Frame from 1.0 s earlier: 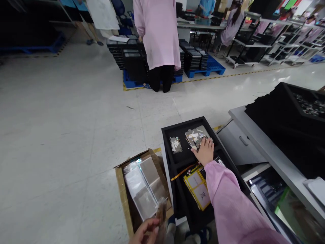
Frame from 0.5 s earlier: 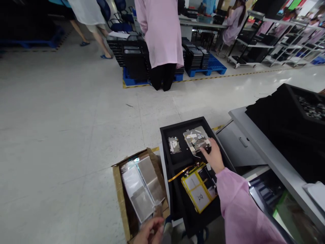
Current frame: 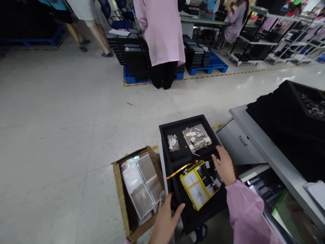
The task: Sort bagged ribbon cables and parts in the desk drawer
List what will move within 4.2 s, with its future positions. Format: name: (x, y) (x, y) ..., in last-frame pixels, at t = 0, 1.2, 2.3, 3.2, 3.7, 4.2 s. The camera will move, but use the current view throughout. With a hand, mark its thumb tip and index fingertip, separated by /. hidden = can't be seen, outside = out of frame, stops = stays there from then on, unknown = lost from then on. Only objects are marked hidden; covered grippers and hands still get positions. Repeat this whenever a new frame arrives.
clear bag of amber ribbon cables: (164, 210) (163, 204) stops
right hand: (212, 155)/(213, 148) (194, 151)/(193, 143) (194, 151)/(194, 143) (194, 153)/(194, 141) (197, 149)/(199, 140) (198, 150)/(196, 140)

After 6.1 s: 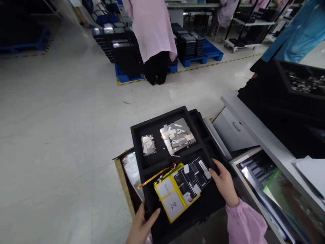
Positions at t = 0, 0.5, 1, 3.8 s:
black foam tray with batteries and parts: (177, 171) (128, 204) (175, 167) (172, 162)
stack of large metal shield plates: (178, 136) (128, 174) (170, 138) (173, 135)
right hand: (211, 168)/(209, 159) (172, 216)/(168, 192) (211, 161)/(209, 154) (209, 164)/(210, 150)

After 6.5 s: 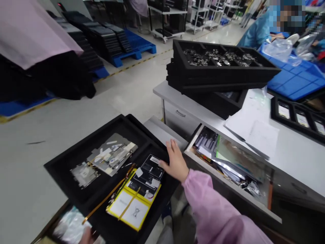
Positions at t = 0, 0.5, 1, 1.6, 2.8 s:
black foam tray with batteries and parts: (117, 179) (121, 166) stops
clear bag of amber ribbon cables: hidden (179, 233) (219, 220) (224, 200) (212, 199)
clear zip bag of cables with white label: (229, 171) (229, 171) (229, 171) (229, 171) (233, 160)
right hand: (159, 165)/(165, 144) (177, 240)/(177, 213) (226, 214)/(219, 200) (240, 190)/(232, 176) (244, 170)/(240, 171)

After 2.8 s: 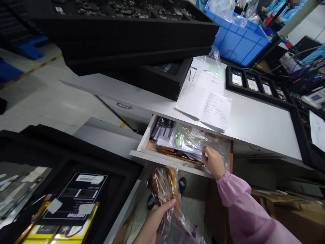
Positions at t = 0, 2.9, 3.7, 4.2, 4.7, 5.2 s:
clear bag of amber ribbon cables: (168, 200) hidden (157, 208) (169, 200) (169, 201) (162, 208)
clear zip bag of cables with white label: (196, 144) (190, 125) (166, 156) (164, 155) (165, 158) (152, 166)
right hand: (204, 152)/(201, 154) (233, 131)/(224, 127) (195, 172)/(187, 166) (194, 175)/(190, 162) (202, 163)/(201, 161) (212, 154)/(213, 150)

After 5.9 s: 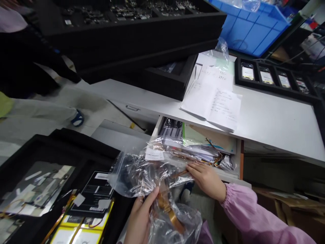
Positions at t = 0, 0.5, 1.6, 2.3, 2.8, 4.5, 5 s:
clear bag of amber ribbon cables: (165, 207) (159, 206) (164, 200) (165, 203) (164, 201) hidden hidden
clear zip bag of cables with white label: (155, 168) (158, 167) (181, 142) (176, 145) (177, 146) (171, 146) (175, 144)
left hand: (157, 188)/(153, 181) (161, 196)/(159, 192) (167, 198)/(165, 194) (168, 201)/(167, 199) (166, 202)/(166, 199) unknown
right hand: (191, 174)/(184, 168) (197, 175)/(188, 164) (198, 146)/(198, 143) (180, 155)/(177, 153) (178, 142)/(176, 139) (170, 152)/(164, 143) (197, 155)/(194, 143)

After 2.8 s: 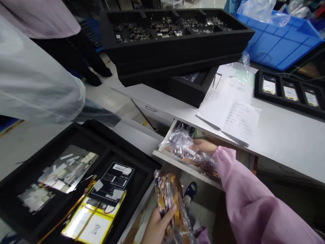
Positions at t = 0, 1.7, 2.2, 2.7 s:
clear bag of amber ribbon cables: (171, 203) hidden hidden (186, 180)
right hand: (190, 147)/(188, 143) (180, 156)/(175, 146) (207, 163)/(205, 151) (207, 167)/(207, 167)

